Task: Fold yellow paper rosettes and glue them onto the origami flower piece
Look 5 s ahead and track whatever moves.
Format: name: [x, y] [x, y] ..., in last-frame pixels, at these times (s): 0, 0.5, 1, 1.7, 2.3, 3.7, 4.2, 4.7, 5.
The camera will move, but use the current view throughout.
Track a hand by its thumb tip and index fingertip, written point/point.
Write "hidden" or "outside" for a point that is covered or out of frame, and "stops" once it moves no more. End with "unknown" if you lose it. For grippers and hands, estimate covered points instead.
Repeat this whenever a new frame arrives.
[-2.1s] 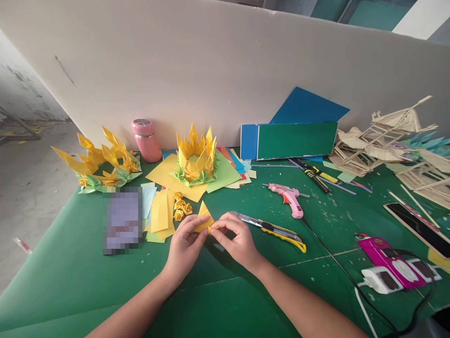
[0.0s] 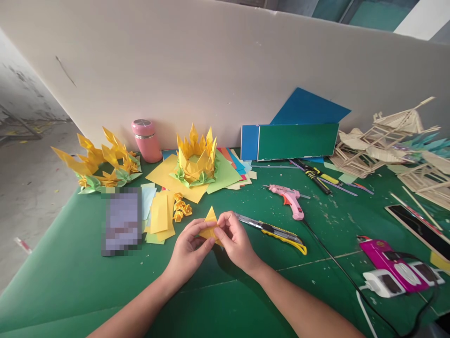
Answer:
folded yellow paper: [211, 225] [212, 227] [205, 223] [204, 225] [211, 226] [210, 233] [210, 236] [208, 237] [205, 237]
left hand: [214, 237]/[217, 227] [216, 237]/[216, 225] [211, 231]/[209, 224] [211, 232]/[198, 222] [204, 221]/[204, 226] [213, 232]/[214, 230] [214, 232]/[210, 231] [214, 233]/[210, 230] [212, 230]/[208, 225]
right hand: [216, 228]/[219, 227] [216, 228]/[220, 228] [209, 235]/[216, 234] [212, 235]/[214, 236] [219, 227]/[220, 233] [220, 227]/[217, 231] [222, 229]/[214, 233] [217, 229]/[211, 231] [217, 229]/[209, 225]

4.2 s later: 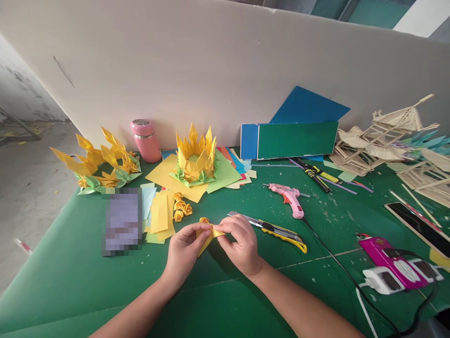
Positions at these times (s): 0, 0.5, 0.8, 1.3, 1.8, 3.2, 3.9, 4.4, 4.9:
folded yellow paper: [210, 235] [208, 237] [205, 236] [201, 233] [201, 233] [209, 240] [213, 231] [210, 227] [205, 223]
left hand: [214, 231]/[211, 230] [214, 232]/[210, 229] [212, 229]/[208, 224] [214, 232]/[208, 224] [213, 231]/[207, 223] [216, 233]/[210, 230] [211, 228]/[202, 229] [213, 227]/[210, 229] [204, 221]/[198, 221]
right hand: [222, 228]/[214, 232] [217, 228]/[211, 230] [217, 228]/[209, 224] [216, 228]/[206, 226] [215, 230]/[204, 225] [213, 227]/[218, 234] [212, 226]/[216, 225] [212, 228]/[216, 228] [212, 232]/[218, 233]

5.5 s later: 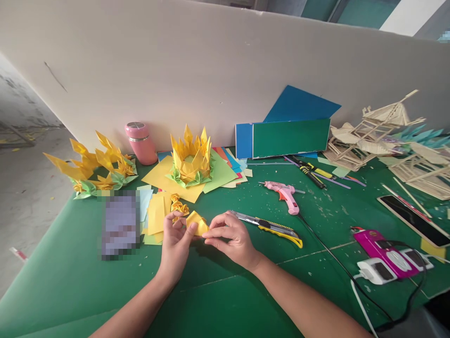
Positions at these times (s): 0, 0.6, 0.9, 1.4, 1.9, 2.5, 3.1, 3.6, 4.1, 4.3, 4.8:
folded yellow paper: [198, 224] [198, 225] [203, 225] [201, 224] [201, 224] [203, 224] [204, 225] [205, 226] [203, 226] [205, 228] [206, 231]
left hand: [199, 223]/[183, 217] [198, 221]/[198, 219] [204, 226]/[206, 222] [207, 228]/[206, 220] [208, 230]/[206, 219] [210, 232]/[209, 221] [210, 231]/[208, 219] [212, 233]/[210, 225] [211, 232]/[209, 224] [214, 235]/[211, 226] [210, 231]/[208, 226]
right hand: [205, 239]/[203, 237] [203, 240]/[206, 239] [209, 238]/[211, 244] [208, 232]/[210, 237] [210, 230]/[209, 236] [209, 227]/[213, 232] [207, 228]/[215, 223] [208, 231]/[212, 221] [208, 230]/[211, 223] [208, 228]/[216, 229] [208, 229]/[216, 231]

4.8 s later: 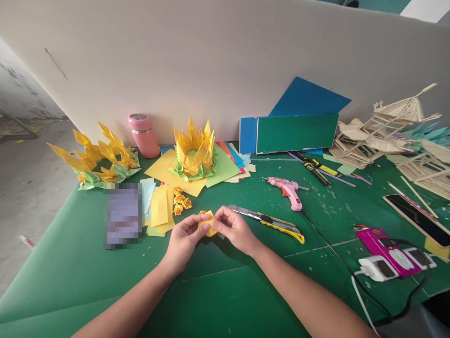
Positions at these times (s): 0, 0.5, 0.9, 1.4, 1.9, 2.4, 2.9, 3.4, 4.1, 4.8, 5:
left hand: [212, 224]/[210, 219] [214, 226]/[211, 213] [211, 222]/[208, 213] [207, 219]/[208, 216] [212, 224]/[206, 214] [213, 224]/[207, 219] [212, 223]/[205, 220] [209, 221]/[197, 214] [206, 217]/[205, 213] [207, 229]/[210, 215] [211, 229]/[212, 215]
right hand: [210, 221]/[217, 224] [210, 224]/[214, 218] [211, 226]/[214, 214] [212, 220]/[211, 218] [213, 218]/[215, 222] [212, 219]/[216, 222] [209, 221]/[212, 219] [212, 222]/[216, 219] [214, 222]/[208, 224] stops

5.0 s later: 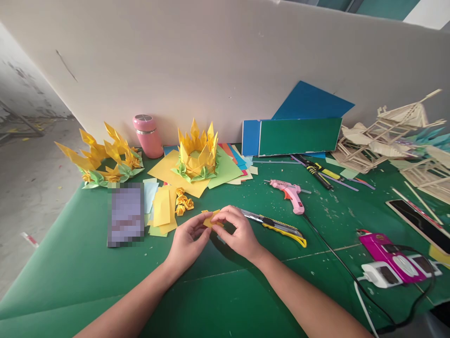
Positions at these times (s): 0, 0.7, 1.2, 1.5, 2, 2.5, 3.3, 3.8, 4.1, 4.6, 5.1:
folded yellow paper: [212, 221] [212, 223] [210, 223] [209, 224] [211, 225] [213, 228] [216, 235] [208, 218] stops
left hand: [214, 231]/[214, 216] [213, 236]/[218, 219] [212, 233]/[216, 218] [212, 234]/[215, 218] [211, 232]/[215, 216] [211, 233]/[218, 221] [215, 226]/[211, 219] [208, 215]/[200, 217] [214, 221]/[208, 219] [210, 218]/[208, 216] [210, 216]/[211, 219]
right hand: [214, 224]/[212, 225] [213, 227]/[214, 225] [212, 226]/[209, 230] [213, 225]/[212, 230] [216, 221]/[214, 227] [218, 220]/[217, 226] [215, 222]/[219, 228] [215, 223]/[217, 204] [217, 221]/[219, 221] [214, 224]/[208, 226] [214, 224]/[210, 228]

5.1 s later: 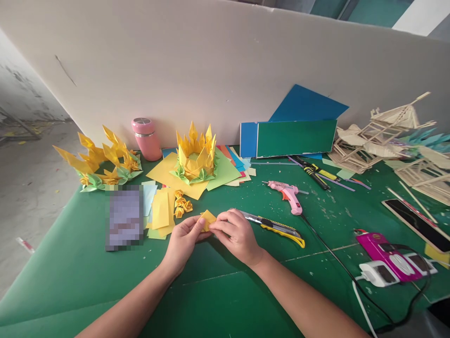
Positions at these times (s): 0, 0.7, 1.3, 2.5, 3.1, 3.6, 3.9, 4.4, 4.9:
folded yellow paper: [207, 221] [206, 222] [208, 222] [210, 225] [214, 229] [208, 219] [209, 219] [210, 223] [209, 225]
left hand: [209, 218]/[210, 221] [211, 222]/[204, 219] [214, 228]/[214, 224] [212, 224]/[210, 229] [211, 226]/[198, 229] [212, 223]/[212, 218] [210, 220]/[210, 220] [215, 223]/[220, 223] [220, 226]/[219, 227]
right hand: [213, 226]/[209, 230] [211, 227]/[212, 234] [215, 226]/[218, 231] [212, 227]/[215, 229] [213, 233]/[219, 235] [215, 226]/[208, 228] [214, 226]/[212, 223] [220, 228]/[214, 226] [221, 223]/[222, 230]

